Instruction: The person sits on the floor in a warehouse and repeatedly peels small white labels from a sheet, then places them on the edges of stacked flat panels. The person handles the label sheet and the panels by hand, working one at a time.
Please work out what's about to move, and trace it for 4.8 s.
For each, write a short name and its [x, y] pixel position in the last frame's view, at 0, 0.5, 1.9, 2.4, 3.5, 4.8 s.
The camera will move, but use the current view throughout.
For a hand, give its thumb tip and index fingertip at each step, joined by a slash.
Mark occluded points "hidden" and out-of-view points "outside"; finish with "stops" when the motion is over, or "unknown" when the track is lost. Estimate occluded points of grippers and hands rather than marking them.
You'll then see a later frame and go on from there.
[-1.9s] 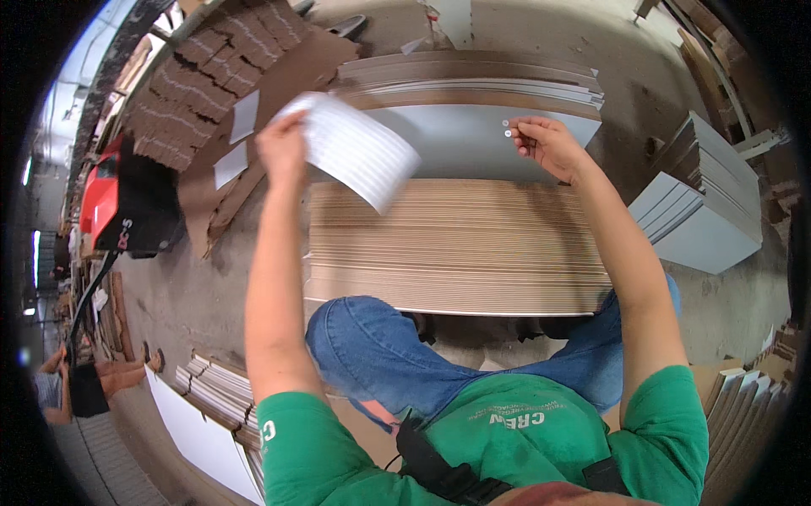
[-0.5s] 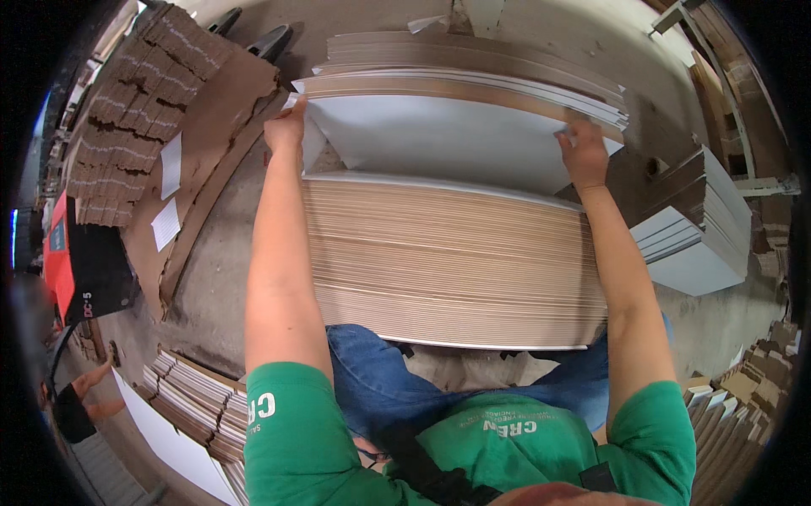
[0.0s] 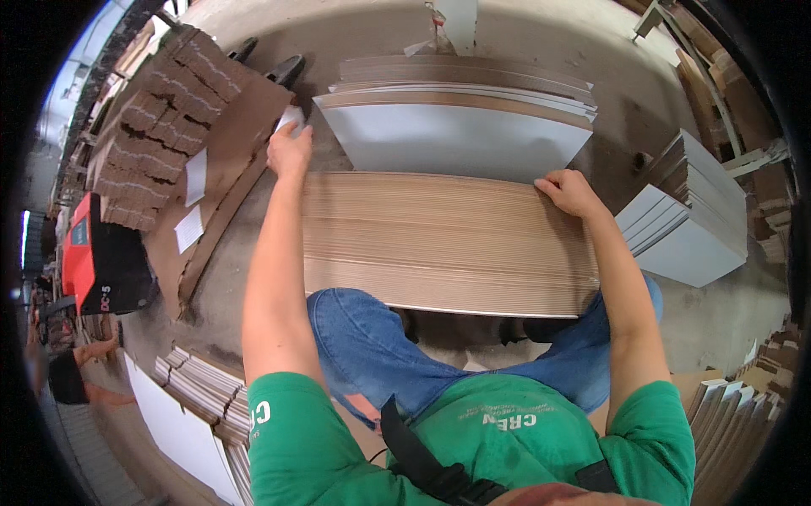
sheet of small white labels: [290, 123] [520, 275] [358, 314] [348, 319] [326, 338] [312, 348]
left hand: [312, 130]/[299, 124] [531, 229]/[531, 175] [343, 303]/[348, 285] [320, 311]/[334, 291] [325, 306]/[331, 288] [288, 320]/[298, 305]
right hand: [541, 179]/[549, 185] [563, 224]/[553, 190] [391, 303]/[398, 292] [403, 322]/[406, 311] [309, 311]/[301, 303] [411, 214]/[417, 214]

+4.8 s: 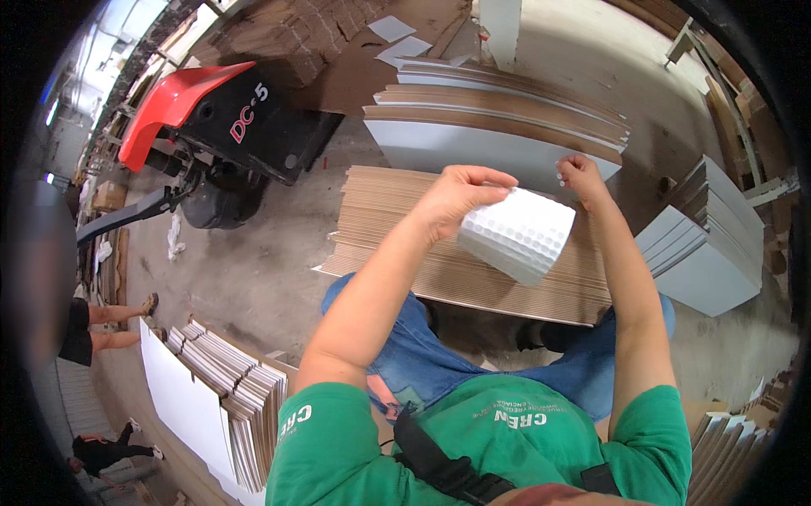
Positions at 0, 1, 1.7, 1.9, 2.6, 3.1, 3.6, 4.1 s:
sheet of small white labels: [517, 233] [509, 235] [499, 211] [481, 183] [481, 189] [506, 198] [513, 188] [324, 92]
left hand: [506, 194]/[512, 185] [511, 200]/[518, 190] [491, 173]/[495, 160] [471, 156]/[472, 138] [468, 156]/[478, 147] [500, 165]/[510, 160] [506, 161]/[519, 151] [292, 98]/[297, 81]
right hand: [559, 162]/[559, 165] [582, 150]/[585, 145] [576, 152]/[576, 148] [579, 154]/[580, 154] [603, 181]/[599, 184] [607, 178]/[602, 180] [568, 152]/[559, 150] [574, 172]/[569, 174]

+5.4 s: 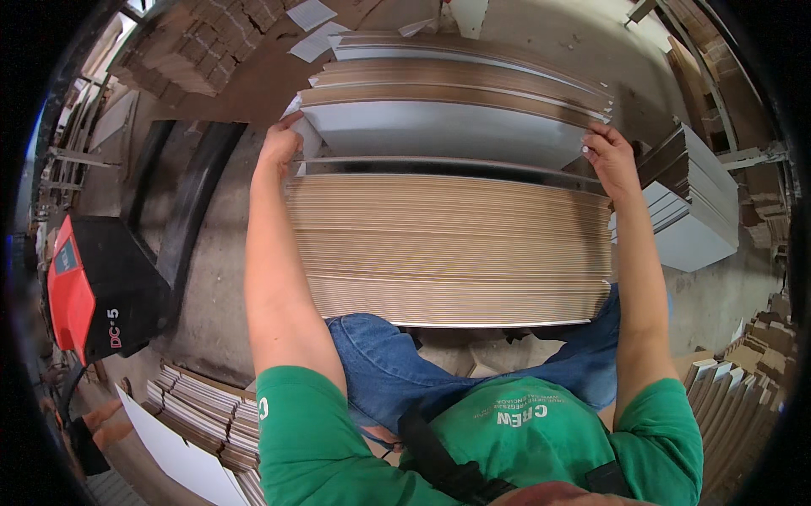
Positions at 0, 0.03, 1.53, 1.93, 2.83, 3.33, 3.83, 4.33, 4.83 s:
sheet of small white labels: [304, 133] [304, 134] [310, 131] [304, 136] [312, 138] [267, 130] [571, 250] [551, 258] [538, 262]
flat white panel: hidden hidden [445, 133] [430, 156] hidden hidden hidden hidden hidden
flat white panel: hidden hidden hidden hidden [449, 138] [459, 121] stops
left hand: [304, 129]/[302, 119] [305, 128]/[302, 119] [312, 109]/[308, 111] [307, 124]/[310, 108] [314, 109]/[311, 114] [259, 110]/[247, 104] [542, 238]/[547, 180] [553, 246]/[550, 205] [545, 240]/[547, 204]
right hand: [585, 134]/[585, 126] [582, 135]/[583, 125] [566, 133]/[577, 130] [556, 125]/[560, 115] [574, 136]/[585, 132] [548, 178]/[551, 178] [598, 249]/[595, 177] [589, 243]/[608, 194] [566, 238]/[566, 225]

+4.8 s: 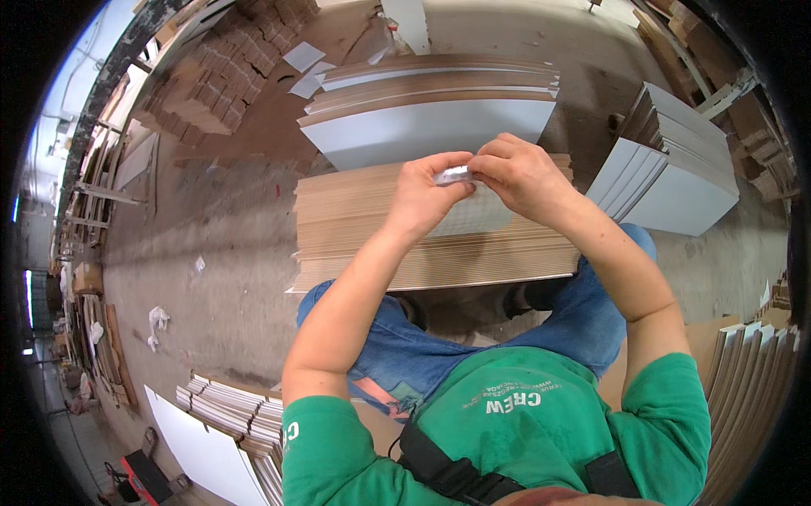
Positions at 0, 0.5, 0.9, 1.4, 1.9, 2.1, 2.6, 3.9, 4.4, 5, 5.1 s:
sheet of small white labels: [469, 205] [454, 206] [362, 150] [260, 179] [308, 155] [301, 157] [307, 151] stops
flat white panel: [424, 132] [424, 132] [424, 132] [419, 140] [426, 169] hidden hidden hidden hidden hidden hidden
flat white panel: hidden hidden hidden hidden hidden hidden hidden hidden [429, 133] [421, 146] [422, 163]
left hand: [471, 187]/[470, 160] [456, 181]/[458, 161] [314, 125]/[323, 111] [290, 132]/[286, 145] [303, 129]/[300, 137] [301, 136]/[300, 138] [301, 126]/[297, 135] [307, 124]/[301, 135] [308, 126]/[302, 135] [304, 134]/[305, 135] [308, 135]/[306, 136]
right hand: [484, 178]/[478, 167] [479, 179]/[470, 170] [499, 97]/[493, 100] [509, 123]/[510, 116] [525, 109]/[529, 108] [532, 100]/[534, 97] [513, 108]/[520, 105] [524, 109]/[528, 102] [507, 108]/[517, 105] [518, 98]/[524, 91] [515, 106]/[518, 99]

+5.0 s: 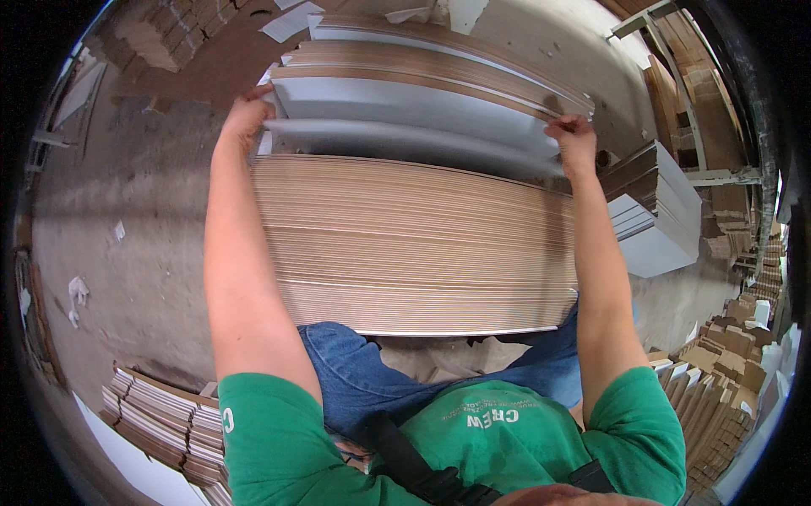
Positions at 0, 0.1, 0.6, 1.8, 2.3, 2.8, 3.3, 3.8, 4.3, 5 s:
sheet of small white labels: [270, 124] [275, 119] [277, 114] [505, 293] [496, 269] [467, 226] [483, 228] [488, 245] [472, 250] [189, 74]
flat white panel: [416, 139] [412, 160] hidden hidden hidden hidden hidden hidden hidden hidden
left hand: [277, 91]/[276, 92] [281, 94]/[277, 94] [281, 80]/[275, 83] [504, 247]/[518, 169] [484, 247]/[500, 192] [460, 215]/[441, 165] [478, 219]/[475, 179] [483, 230]/[485, 198] [468, 222]/[465, 191] [202, 87]/[196, 83]
right hand: [549, 126]/[559, 120] [540, 131]/[548, 125] [561, 135]/[566, 126] [541, 247]/[551, 235] [511, 246]/[516, 235] [528, 144]/[527, 136] [552, 133]/[555, 130] [544, 226]/[546, 209] [521, 218]/[523, 209] [535, 152]/[533, 157]

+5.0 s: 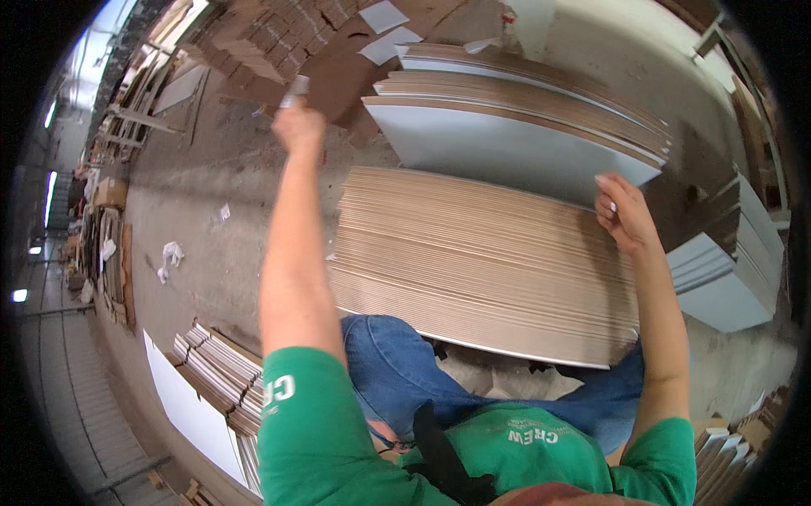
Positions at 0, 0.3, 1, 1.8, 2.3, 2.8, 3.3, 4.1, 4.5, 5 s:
sheet of small white labels: [295, 94] [374, 128] [369, 132] [370, 134] [371, 128] [361, 127] [413, 148] [528, 271] [538, 290] [538, 288]
flat white panel: hidden hidden [496, 149] [501, 181] hidden hidden hidden hidden hidden hidden
bunch of flat white panels: hidden hidden hidden hidden hidden [509, 149] [524, 139] [505, 150] [488, 159] [494, 146]
left hand: [308, 105]/[302, 101] [380, 99]/[368, 108] [372, 110]/[366, 110] [372, 116]/[371, 110] [373, 103]/[367, 107] [358, 125]/[350, 106] [432, 184]/[421, 149] [521, 247]/[523, 220] [540, 271]/[543, 251] [541, 272]/[545, 251]
right hand: [601, 178]/[601, 184] [612, 180]/[613, 183] [599, 161]/[604, 156] [610, 161]/[616, 145] [622, 159]/[633, 155] [594, 193]/[604, 202] [597, 150]/[606, 142] [603, 158]/[611, 133] [601, 184]/[603, 167] [602, 164]/[615, 149]

